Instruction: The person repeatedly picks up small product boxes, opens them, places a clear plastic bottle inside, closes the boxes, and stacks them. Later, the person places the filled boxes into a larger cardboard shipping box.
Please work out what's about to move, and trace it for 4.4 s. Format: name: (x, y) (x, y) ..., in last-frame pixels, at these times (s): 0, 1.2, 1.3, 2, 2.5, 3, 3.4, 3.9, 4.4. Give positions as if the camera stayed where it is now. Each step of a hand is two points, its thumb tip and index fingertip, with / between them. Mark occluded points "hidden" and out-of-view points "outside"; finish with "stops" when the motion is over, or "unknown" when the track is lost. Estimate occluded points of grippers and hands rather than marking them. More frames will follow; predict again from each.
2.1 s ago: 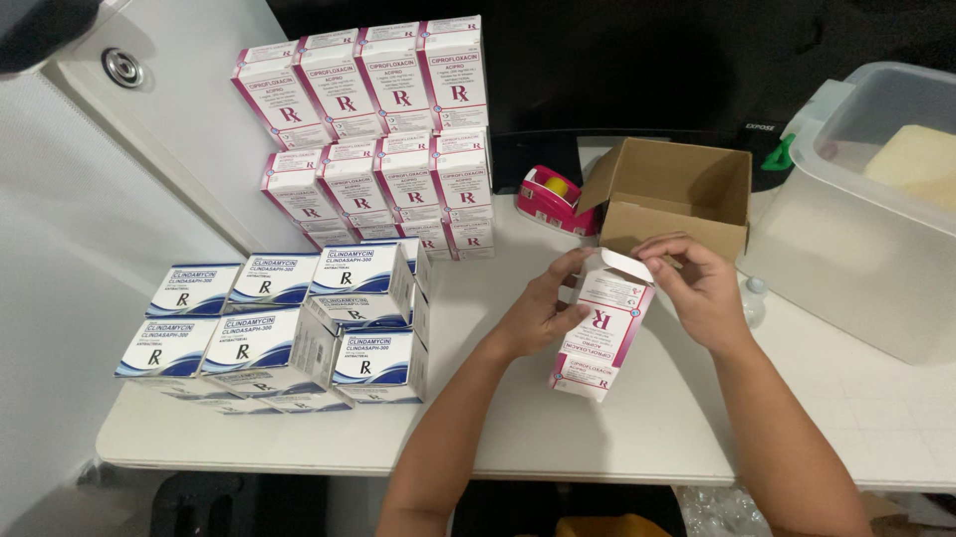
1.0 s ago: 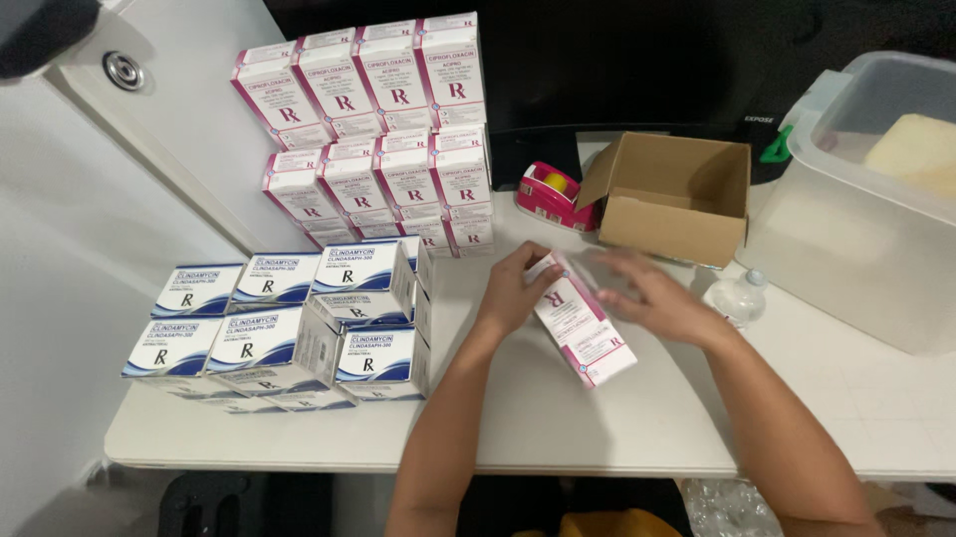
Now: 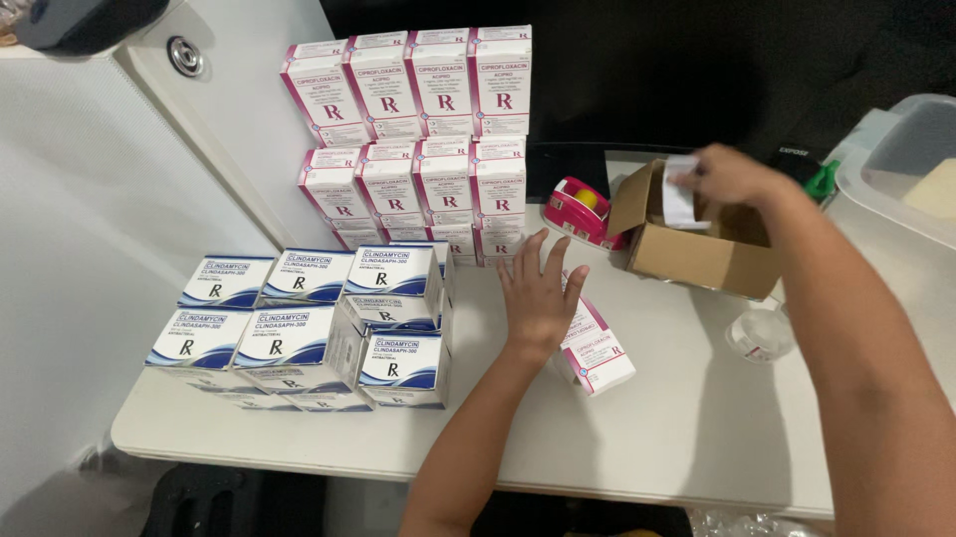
pink and white medicine box: (592, 346) (592, 346) (592, 346) (592, 346) (585, 326) (616, 376) (602, 409) (594, 416) (594, 414)
clear plastic bottle: (760, 331) (796, 359) (797, 358) (786, 339) (755, 367) (709, 396) (636, 446) (624, 461) (629, 435)
folded white paper leaflet: (683, 192) (793, 378) (796, 380) (747, 352) (713, 361) (653, 343) hidden hidden hidden
left hand: (587, 270)/(565, 239) (778, 389)/(768, 328) (781, 389)/(768, 327) (741, 408)/(748, 345) (591, 328)/(604, 294) (600, 363)/(604, 312) (593, 378)/(590, 310) (593, 407)/(579, 322) (601, 407)/(579, 322)
right hand: (672, 183)/(682, 186) (797, 329)/(775, 326) (798, 335)/(776, 329) (756, 355)/(797, 316) (741, 371)/(734, 342) (680, 366)/(689, 321) (633, 412)/(631, 346) (636, 423)/(618, 357) (630, 406)/(615, 345)

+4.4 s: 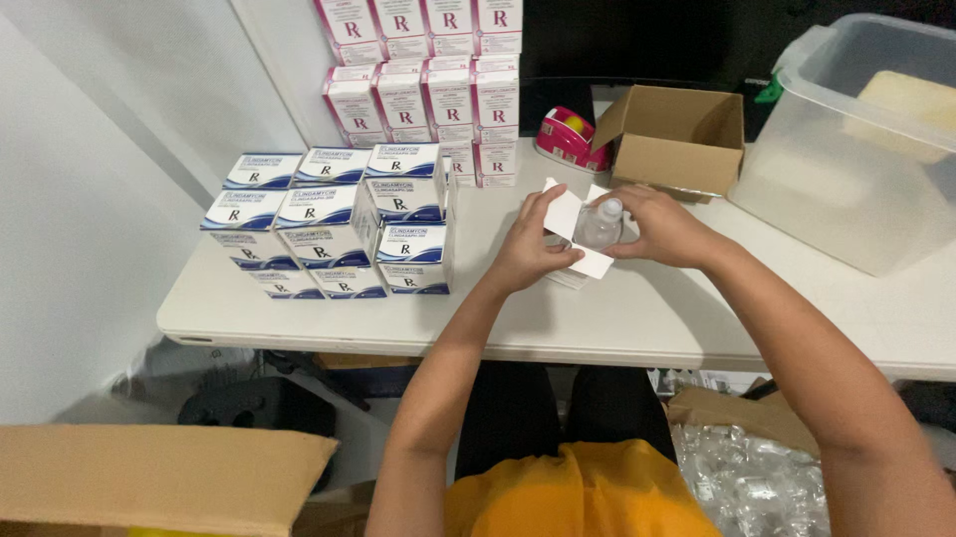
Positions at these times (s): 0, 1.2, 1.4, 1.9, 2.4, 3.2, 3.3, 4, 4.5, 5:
pink and white medicine box: (577, 248) (595, 255) (589, 250) (588, 257) (592, 254) (613, 242) (613, 239) (591, 233) (591, 238) (590, 241)
clear plastic bottle: (602, 225) (616, 245) (607, 242) (601, 261) hidden hidden hidden (590, 222) hidden hidden
left hand: (584, 255)/(565, 185) (600, 270)/(590, 197) (596, 264)/(584, 196) (577, 281)/(581, 215) (584, 277)/(594, 209) (595, 264)/(618, 209) (597, 258)/(621, 208) (548, 219)/(563, 172) (574, 216)/(582, 185) (578, 221)/(590, 213)
right hand: (608, 256)/(595, 206) (622, 264)/(607, 238) (602, 260)/(596, 238) (628, 268)/(587, 250) (621, 274)/(583, 269) (624, 266)/(594, 257) (624, 261)/(594, 253) (645, 184)/(617, 183) (613, 191)/(608, 180) (612, 231)/(606, 223)

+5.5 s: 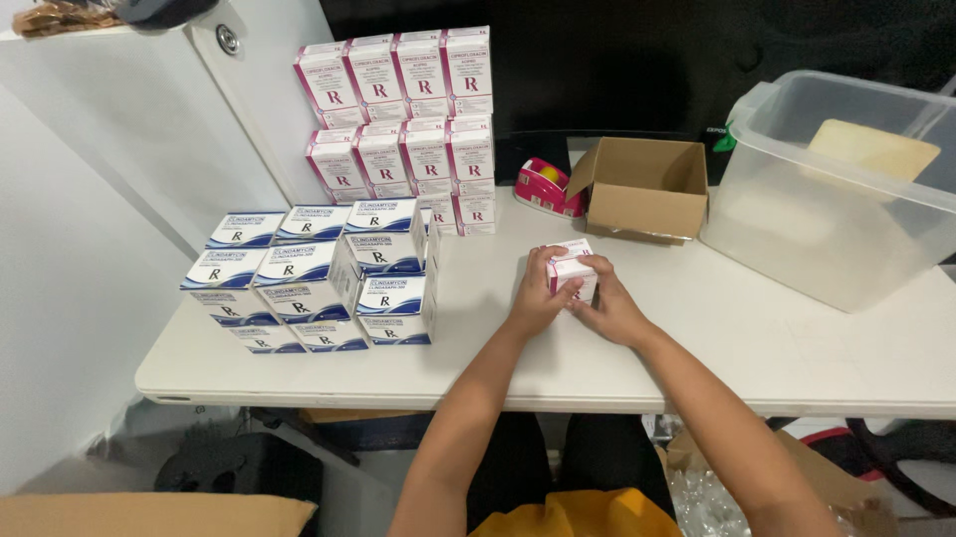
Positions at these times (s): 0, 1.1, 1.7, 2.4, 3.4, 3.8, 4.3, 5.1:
pink and white medicine box: (571, 270) (495, 240) (457, 235) (454, 224) stops
yellow bag: hidden outside outside outside outside outside (249, 413) (655, 272)
left hand: (579, 282)/(563, 251) (533, 270)/(493, 248) (500, 255)/(466, 247) (473, 301)/(440, 257) outside outside (223, 322)/(250, 265) (633, 262)/(635, 246)
right hand: (569, 303)/(581, 257) (501, 267)/(509, 225) (478, 254)/(478, 216) (475, 252)/(477, 224) outside outside (316, 423)/(319, 335) (651, 322)/(680, 269)

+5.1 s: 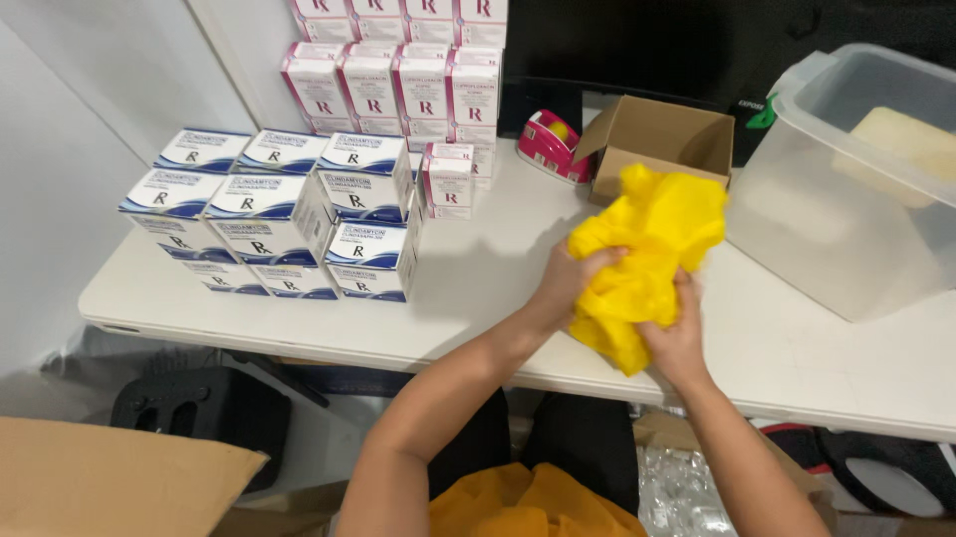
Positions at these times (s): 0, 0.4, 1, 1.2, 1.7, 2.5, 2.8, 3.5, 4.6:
yellow bag: (645, 261) (749, 17) (658, 116) (667, 125) (664, 112) hidden hidden hidden hidden
large cardboard shipping box: (119, 485) (119, 485) (119, 485) (119, 485) (119, 485) (119, 485) outside outside outside
left hand: (624, 248)/(628, 231) (611, 141)/(580, 111) (619, 184)/(611, 139) (618, 184)/(609, 140) (611, 193)/(596, 127) (24, 372)/outside outside outside outside
right hand: (632, 314)/(672, 261) (686, 89)/(712, 40) (622, 170)/(612, 148) (634, 173)/(626, 139) (606, 116)/(600, 91) (196, 233)/(170, 209) outside (85, 473)/outside (140, 429)/(93, 424)

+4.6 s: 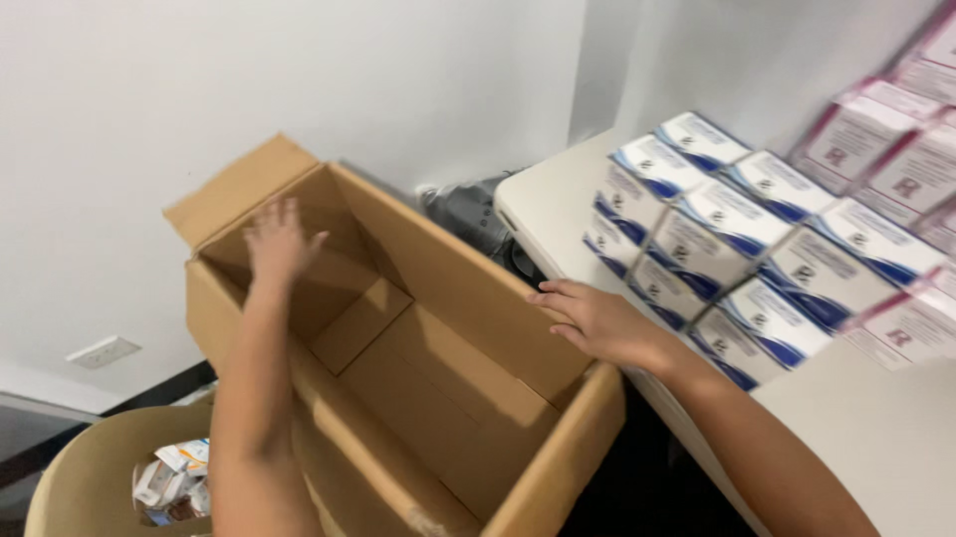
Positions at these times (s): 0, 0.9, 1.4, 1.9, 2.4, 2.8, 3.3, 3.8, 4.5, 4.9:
pink and white medicine box: hidden outside outside (649, 195) (360, 339) (388, 332) (424, 359) (492, 403) (516, 430) (517, 435)
pink and white medicine box: hidden outside outside (463, 173) (362, 334) (365, 330) (400, 352) (420, 348) (472, 354) (469, 431)
left hand: (326, 234)/(288, 194) outside outside (456, 224)/(409, 134) (343, 299)/(336, 285) (363, 336)/(341, 307) (411, 360)/(388, 329) (423, 365)/(406, 317) (477, 358)/(476, 320) (493, 401)/(489, 382)
right hand: (550, 328)/(529, 298) outside outside (638, 207)/(698, 151) (401, 338)/(364, 300) (426, 339)/(404, 308) (460, 363)/(436, 340) (503, 388)/(483, 380) (537, 440)/(529, 438) (503, 370)/(503, 366)

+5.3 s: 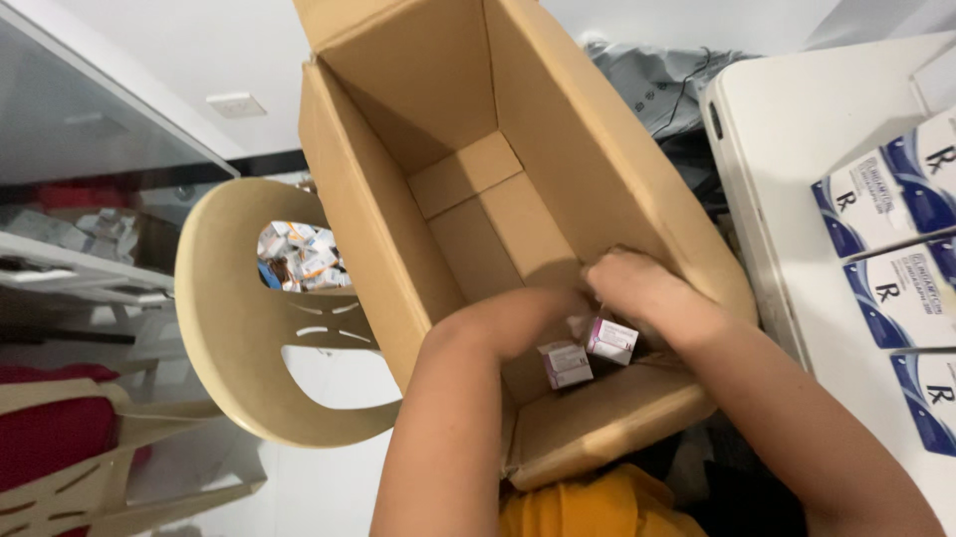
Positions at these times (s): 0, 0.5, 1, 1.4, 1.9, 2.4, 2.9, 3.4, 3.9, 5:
large cardboard shipping box: (515, 246) (513, 238) (508, 240) (503, 237) (513, 225) (531, 235) stops
pink and white medicine box: (566, 364) (566, 364) (566, 364) (579, 349) (599, 362) stops
pink and white medicine box: outside outside outside outside outside outside outside outside (941, 385) (551, 384)
pink and white medicine box: outside outside outside outside outside outside outside outside (802, 198) (574, 244)
left hand: (590, 310)/(588, 330) (585, 321)/(582, 317) (589, 309)/(589, 323) (577, 317)/(566, 333) (590, 351)/(580, 352) (661, 306)/(647, 296) outside outside (795, 259)/(896, 130) (551, 270)/(576, 199)
right hand: (599, 293)/(597, 283) (599, 295)/(595, 278) (592, 306)/(582, 283) (586, 302)/(579, 280) (573, 284)/(566, 268) outside outside outside (909, 436)/outside (575, 346)/(584, 332)

